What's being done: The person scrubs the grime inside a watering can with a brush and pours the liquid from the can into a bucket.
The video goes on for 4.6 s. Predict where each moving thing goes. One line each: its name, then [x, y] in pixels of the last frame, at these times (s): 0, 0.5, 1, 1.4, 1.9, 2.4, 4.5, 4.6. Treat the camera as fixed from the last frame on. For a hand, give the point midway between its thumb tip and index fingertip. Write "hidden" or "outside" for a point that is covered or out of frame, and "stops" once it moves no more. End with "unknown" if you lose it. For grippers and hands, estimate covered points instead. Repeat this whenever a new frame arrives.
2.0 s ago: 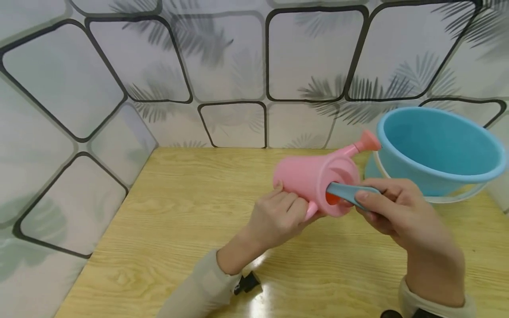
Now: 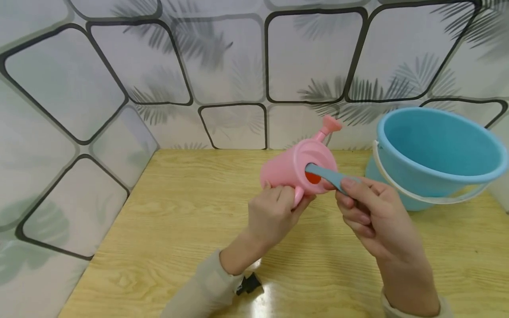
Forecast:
pink watering can: [297, 167] [304, 174] [301, 170] [304, 172] [312, 182] [313, 189] [327, 208] [325, 210]
blue-handled brush: [325, 174] [326, 179] [330, 179] [333, 182] [339, 194] [334, 199] [340, 205] [339, 206]
left hand: [303, 202] [308, 207] [305, 206] [304, 208] [304, 216] [301, 219] [303, 229] [302, 229]
right hand: [336, 187] [335, 188] [341, 192] [350, 200] [358, 209] [355, 213] [346, 200] unknown

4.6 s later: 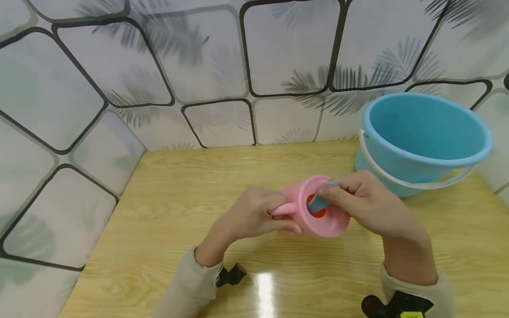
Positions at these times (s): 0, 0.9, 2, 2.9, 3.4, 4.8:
pink watering can: [310, 205] [302, 215] [302, 201] [296, 200] [294, 198] [285, 181]
blue-handled brush: [322, 200] [311, 206] [318, 198] [305, 208] [300, 208] [295, 191]
left hand: [288, 226] [278, 228] [277, 220] [278, 219] [276, 216] [272, 206]

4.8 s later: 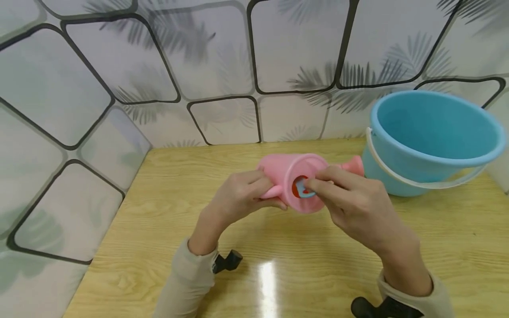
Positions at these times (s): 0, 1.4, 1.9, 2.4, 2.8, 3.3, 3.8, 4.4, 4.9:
pink watering can: [291, 179] [295, 173] [290, 169] [290, 170] [290, 169] [291, 169] [294, 171] [298, 174] [297, 175]
blue-handled brush: [302, 189] [310, 190] [307, 183] [311, 182] [308, 184] [314, 179] [311, 182] [322, 182] [318, 182]
left hand: [278, 204] [282, 197] [277, 196] [278, 196] [278, 196] [282, 198] [284, 199] [289, 203] [287, 205]
right hand: [311, 188] [312, 190] [314, 180] [317, 183] [310, 182] [327, 185] [325, 186] [338, 188] [337, 188]

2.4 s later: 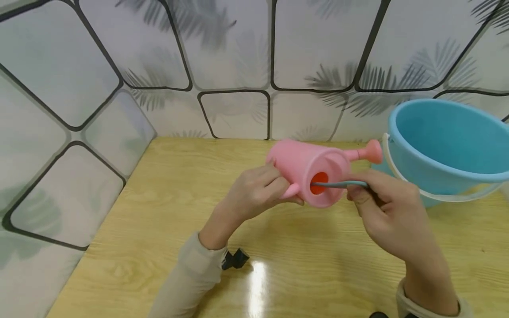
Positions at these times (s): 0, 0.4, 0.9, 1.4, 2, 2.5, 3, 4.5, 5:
blue-handled brush: [332, 185] [327, 187] [335, 182] [330, 185] [342, 186] [338, 185] [336, 182] [341, 178] [343, 177]
left hand: [292, 196] [293, 197] [296, 199] [298, 200] [303, 204] [300, 206] [302, 205] [313, 204] [311, 203]
right hand: [340, 186] [330, 185] [349, 190] [345, 190] [359, 193] [359, 193] [356, 190] [356, 185] [359, 186]

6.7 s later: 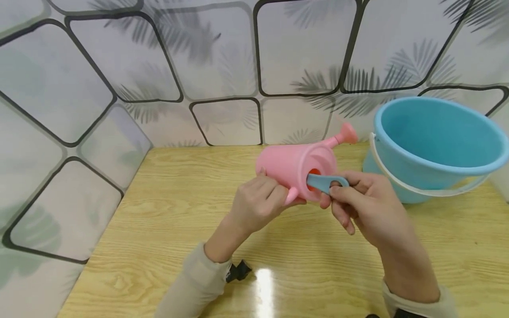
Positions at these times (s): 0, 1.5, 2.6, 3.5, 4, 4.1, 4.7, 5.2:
pink watering can: [296, 169] [304, 179] [301, 178] [287, 174] [278, 181] [278, 181] [274, 181] [280, 179]
blue-handled brush: [320, 183] [325, 188] [323, 189] [315, 181] [306, 185] [305, 186] [299, 189] [304, 184]
left hand: [289, 198] [296, 209] [293, 209] [280, 204] [278, 209] [278, 210] [273, 210] [280, 210]
right hand: [329, 188] [349, 198] [345, 199] [318, 183] [312, 181] [311, 182] [305, 191] [310, 191]

